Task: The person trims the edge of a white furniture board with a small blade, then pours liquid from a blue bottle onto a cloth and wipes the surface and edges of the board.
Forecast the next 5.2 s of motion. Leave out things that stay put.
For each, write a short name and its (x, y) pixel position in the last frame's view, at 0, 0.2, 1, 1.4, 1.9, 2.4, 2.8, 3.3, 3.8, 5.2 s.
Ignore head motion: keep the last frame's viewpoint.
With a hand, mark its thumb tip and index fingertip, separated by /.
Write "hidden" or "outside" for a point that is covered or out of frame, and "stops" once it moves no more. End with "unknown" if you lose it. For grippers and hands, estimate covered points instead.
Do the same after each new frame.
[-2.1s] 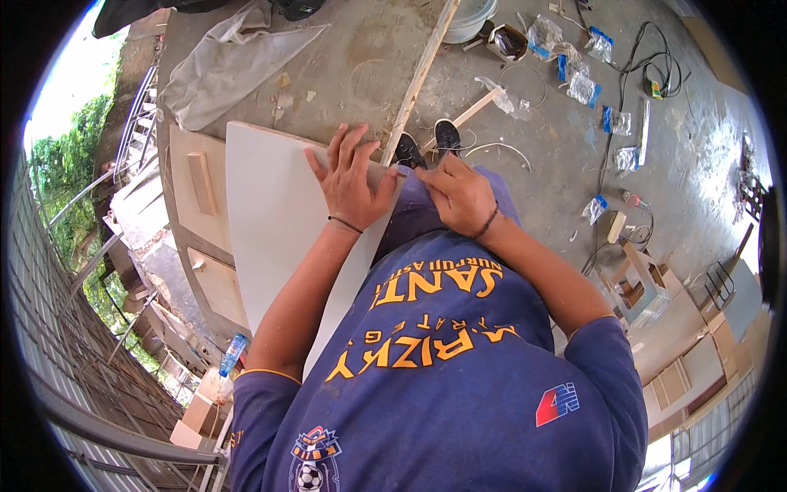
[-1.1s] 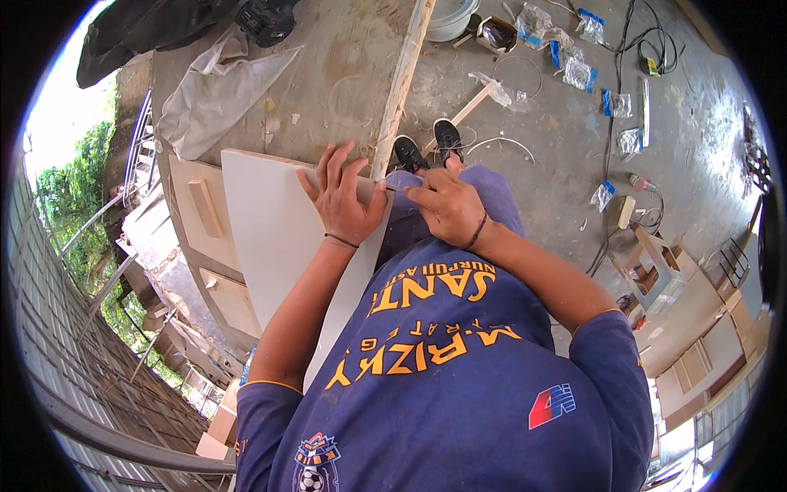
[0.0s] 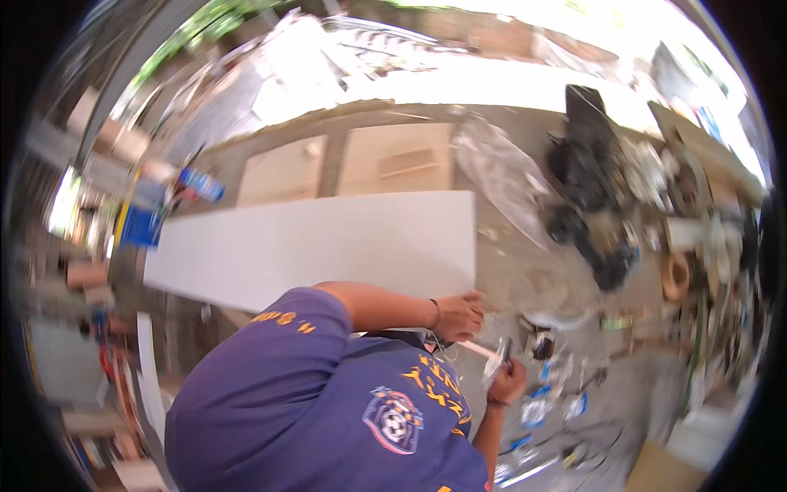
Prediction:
small metal blade: (508, 351) (545, 339) hidden hidden hidden hidden hidden hidden hidden hidden
blue plastic bottle: (202, 184) (202, 184) (202, 184) (202, 184) (202, 184) (203, 190) (167, 214) (187, 338) (248, 382) (282, 369)
left hand: (468, 339)/(467, 333) (470, 342)/(471, 339) (233, 313)/(224, 316) (316, 424)/(310, 419) (305, 430)/(298, 426) (226, 376)/(228, 376) (187, 332)/(188, 330) (201, 359)/(205, 323) (268, 391)/(275, 369) (312, 367)/(293, 351)
right hand: (505, 365)/(511, 357) (540, 354)/(546, 348) (560, 263)/(572, 255) (359, 300)/(372, 277) (266, 252)/(270, 230) (216, 178)/(228, 155) (191, 206)/(203, 191) (196, 346)/(208, 331) (279, 410)/(299, 406) (525, 217)/(534, 202)

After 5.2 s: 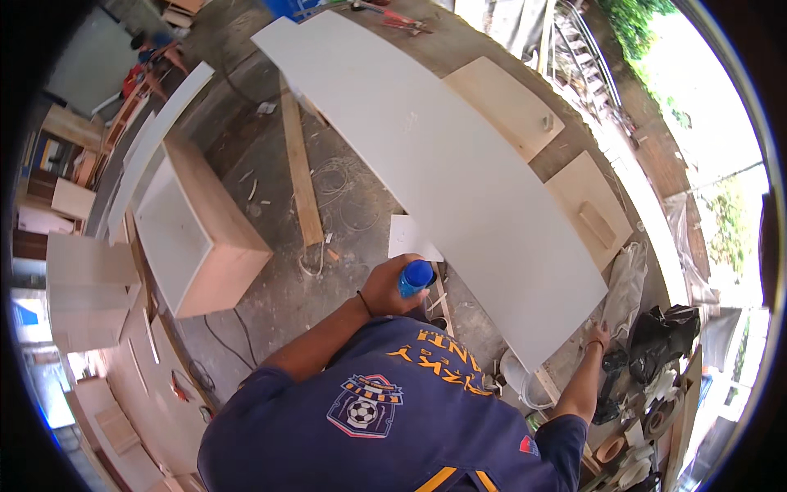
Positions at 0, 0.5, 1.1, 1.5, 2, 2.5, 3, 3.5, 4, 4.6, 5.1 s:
blue plastic bottle: (413, 279) (427, 343) (465, 445) (498, 446) (510, 397) (521, 389) (526, 386) (491, 341) (396, 260) (369, 220) (365, 226)
off-white cloth rag: (622, 293) (677, 313) (555, 450) (473, 410) (508, 383) (503, 384) (520, 368) (554, 331) (482, 271) (557, 354) (532, 344)
left hand: (424, 293)/(422, 263) (443, 328)/(440, 299) (496, 381)/(510, 349) (495, 392)/(518, 355) (479, 372)/(491, 340) (485, 360)/(497, 335) (488, 358)/(501, 336) (473, 333)/(475, 302) (401, 261)/(393, 239) (374, 222)/(374, 203) (370, 237)/(371, 214)
right hand: (594, 324)/(605, 321) (697, 336)/(705, 335) (542, 419)/(568, 393) (505, 392)/(524, 354) (528, 371)/(540, 352) (542, 360)/(544, 347) (543, 357)/(545, 344) (534, 309)/(556, 302) (459, 275)/(487, 262) (520, 346)/(544, 360) (510, 343)/(521, 337)

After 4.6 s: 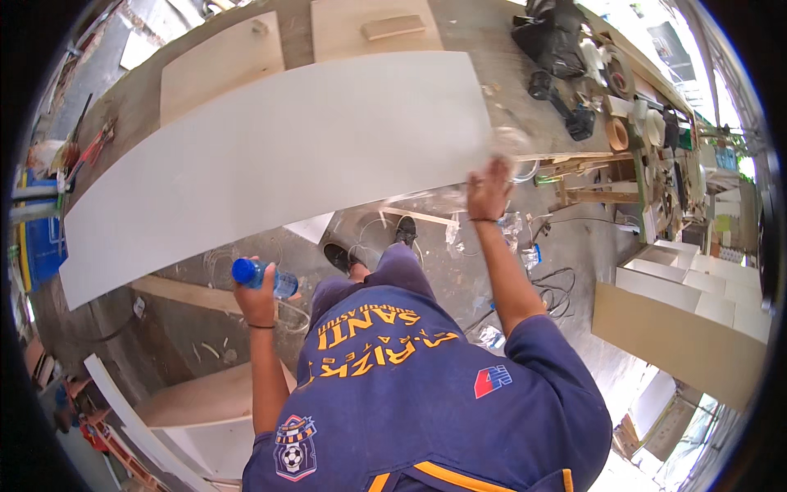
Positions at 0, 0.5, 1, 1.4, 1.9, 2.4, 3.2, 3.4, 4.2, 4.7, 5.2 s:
blue plastic bottle: (264, 278) (272, 285) (266, 299) (265, 321) (268, 329) (265, 333) (271, 324) (263, 304) (226, 385) (235, 402) (186, 378)
off-white cloth rag: (502, 150) (485, 172) (465, 210) (365, 204) (395, 182) (384, 213) (393, 191) (310, 208) (195, 227) (207, 247) (153, 229)
left hand: (270, 268)/(252, 259) (284, 279)/(262, 267) (285, 293)/(262, 287) (279, 312)/(256, 308) (276, 319)/(255, 317) (270, 324)/(251, 322) (281, 316)/(260, 311) (282, 299)/(254, 291) (232, 372)/(216, 377) (235, 392)/(224, 396) (189, 370)/(176, 373)
right hand: (468, 173)/(496, 157) (459, 182)/(459, 168) (525, 181)/(524, 164) (318, 227)/(327, 176) (385, 207)/(384, 166) (431, 192)/(446, 150) (359, 214)/(348, 180) (273, 248)/(266, 208) (188, 258)/(166, 226) (239, 242)/(225, 195) (121, 214)/(120, 183)

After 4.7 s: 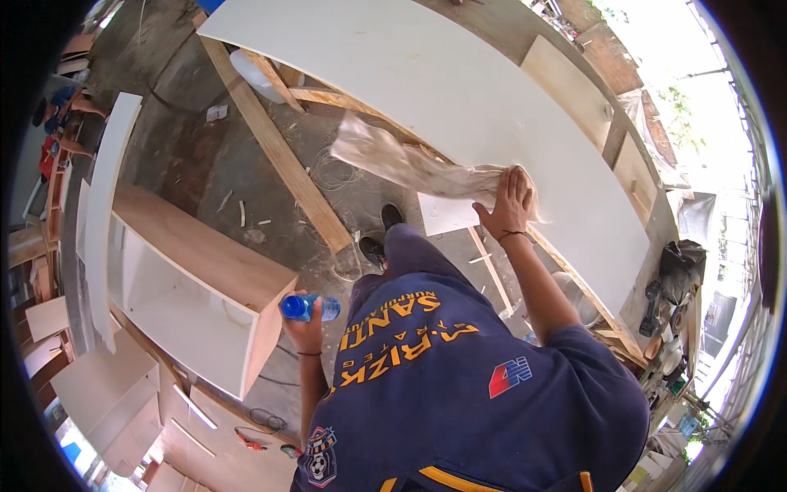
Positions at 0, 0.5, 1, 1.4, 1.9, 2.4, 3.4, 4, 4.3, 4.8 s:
blue plastic bottle: (307, 309) (288, 243) (275, 149) (264, 107) (245, 110) (269, 117) (299, 119) (249, 76) (250, 72) (254, 71)
off-white cloth rag: (440, 172) (400, 97) (397, 91) (394, 115) (411, 143) (358, 113) (320, 124) (389, 157) (413, 145) (480, 187)
left hand: (320, 301)/(298, 292) (303, 241)/(278, 225) (291, 155)/(277, 132) (275, 116)/(275, 91) (254, 122)/(257, 98) (271, 136)/(281, 113) (288, 135)/(295, 112) (264, 63)/(262, 52) stops
right hand: (475, 203)/(509, 169) (386, 49)/(414, 32) (441, 78)/(468, 67) (414, 146)/(440, 136) (428, 140)/(457, 138) (365, 111)/(374, 110) (342, 126)/(336, 116) (448, 178)/(455, 173) (384, 138)/(400, 130) (447, 149)/(457, 150)

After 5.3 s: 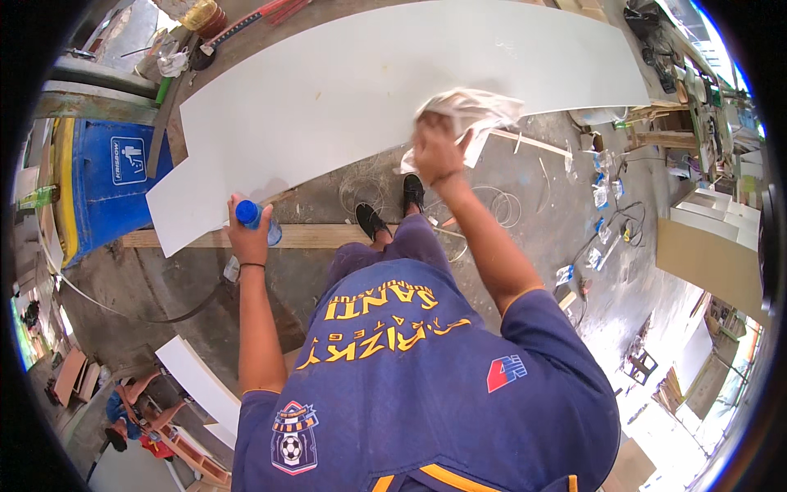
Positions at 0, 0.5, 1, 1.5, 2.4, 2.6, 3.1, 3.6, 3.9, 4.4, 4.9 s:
off-white cloth rag: (467, 118) (490, 115) (462, 130) (465, 131) (489, 127) (456, 136) (493, 125) (468, 129) (499, 126) (447, 129) (476, 124)
right hand: (430, 125)/(434, 111) (455, 111)/(452, 103) (444, 147)/(444, 127) (458, 138)/(455, 123) (466, 142)/(467, 126) (441, 146)/(437, 132) (473, 123)/(476, 115) (435, 147)/(440, 129) (451, 145)/(460, 123) (418, 158)/(418, 141) (464, 141)/(471, 109)

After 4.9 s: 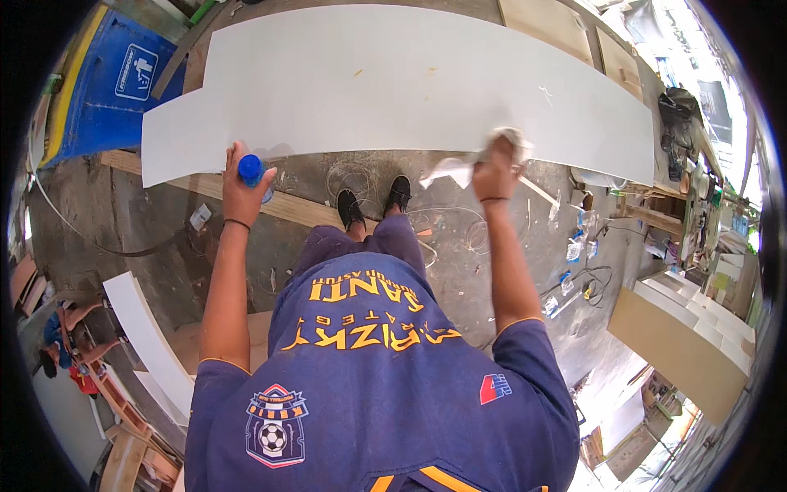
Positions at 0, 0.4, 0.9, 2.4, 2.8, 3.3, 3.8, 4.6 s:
blue plastic bottle: (253, 173) (253, 175) (254, 171) (261, 165) (260, 167) (283, 193) (383, 229) (402, 220)
off-white cloth rag: (492, 153) (499, 153) (500, 154) (468, 151) (438, 146) (419, 139) (418, 128) (399, 111)
left hand: (273, 170)/(238, 142) (272, 171)/(238, 140) (272, 171)/(239, 140) (282, 168)/(244, 138) (283, 167)/(244, 139) (303, 184)/(268, 172) (399, 217)/(368, 218) (420, 208)/(389, 207)
right hand: (475, 164)/(493, 137) (464, 169)/(489, 142) (475, 159)/(502, 136) (432, 169)/(447, 138) (419, 175)/(424, 132) (412, 188)/(394, 143) (412, 173)/(382, 139) (395, 164)/(359, 137)

